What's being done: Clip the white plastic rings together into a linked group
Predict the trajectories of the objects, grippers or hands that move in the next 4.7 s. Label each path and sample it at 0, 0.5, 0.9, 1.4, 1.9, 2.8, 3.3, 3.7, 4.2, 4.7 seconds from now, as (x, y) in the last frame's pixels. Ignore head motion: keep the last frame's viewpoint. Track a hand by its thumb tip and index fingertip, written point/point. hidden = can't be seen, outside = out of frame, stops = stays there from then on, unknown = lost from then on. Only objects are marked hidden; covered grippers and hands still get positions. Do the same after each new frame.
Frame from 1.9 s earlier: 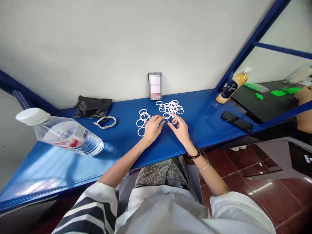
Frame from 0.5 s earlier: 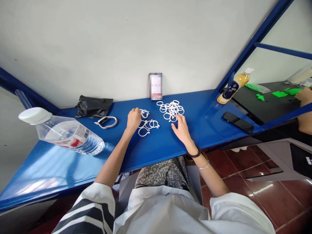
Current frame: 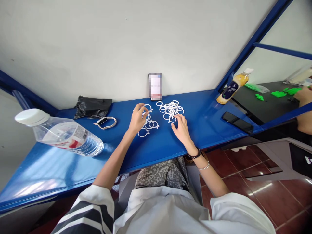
white plastic ring: (147, 109) (163, 120) (164, 120) (165, 120) (166, 119) (167, 121) stops
left hand: (148, 112)/(148, 112) (166, 123)/(163, 118) (167, 125)/(164, 116) (166, 124)/(166, 113) (165, 124)/(167, 113) (166, 126)/(168, 116) (166, 127)/(167, 117) stops

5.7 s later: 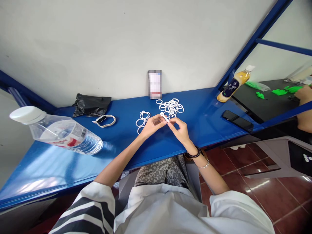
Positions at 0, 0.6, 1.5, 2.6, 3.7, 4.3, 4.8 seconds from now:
left hand: (168, 122)/(167, 118) (168, 122)/(166, 113) (163, 122)/(165, 115) (166, 121)/(165, 116) (169, 126)/(169, 115) (171, 128)/(169, 118) (171, 129)/(169, 119)
right hand: (168, 123)/(168, 124) (166, 123)/(164, 122) (167, 124)/(166, 121) (171, 121)/(168, 118) (172, 119)/(171, 117) (172, 120)/(172, 119) (172, 121)/(172, 120)

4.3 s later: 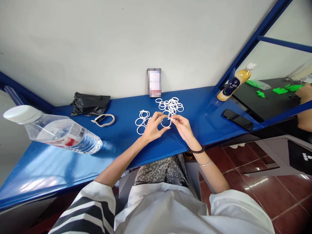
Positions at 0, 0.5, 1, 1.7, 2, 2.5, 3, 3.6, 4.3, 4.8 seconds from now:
left hand: (170, 127)/(169, 117) (170, 128)/(169, 118) (170, 128)/(169, 117) (169, 124)/(170, 122) (166, 119)/(168, 124) (167, 120)/(167, 127) (169, 121)/(168, 127) (168, 120)/(167, 125) (167, 118)/(168, 120) (166, 118)/(169, 118)

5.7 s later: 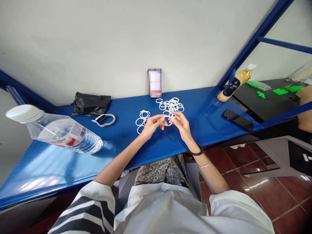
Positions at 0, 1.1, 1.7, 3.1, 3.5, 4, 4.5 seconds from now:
left hand: (167, 118)/(169, 117) (162, 115)/(163, 115) (171, 127)/(171, 117) stops
right hand: (173, 119)/(172, 113) (167, 123)/(166, 118) (170, 120)/(168, 118) (170, 121)/(169, 118) (171, 121)/(169, 122) stops

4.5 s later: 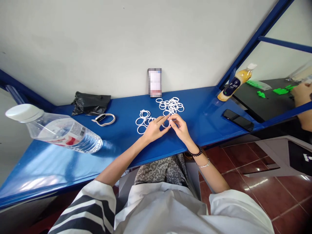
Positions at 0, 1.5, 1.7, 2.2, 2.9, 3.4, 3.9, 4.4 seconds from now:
left hand: (169, 126)/(171, 116) (170, 126)/(171, 116) (169, 126)/(171, 115) (171, 126)/(170, 118) (171, 122)/(167, 129) (169, 120)/(166, 127) (168, 121)/(166, 118) (167, 119)/(166, 118)

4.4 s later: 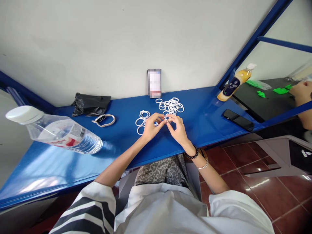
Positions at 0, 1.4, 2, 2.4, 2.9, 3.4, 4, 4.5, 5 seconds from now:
right hand: (167, 123)/(165, 116) (168, 121)/(170, 111) stops

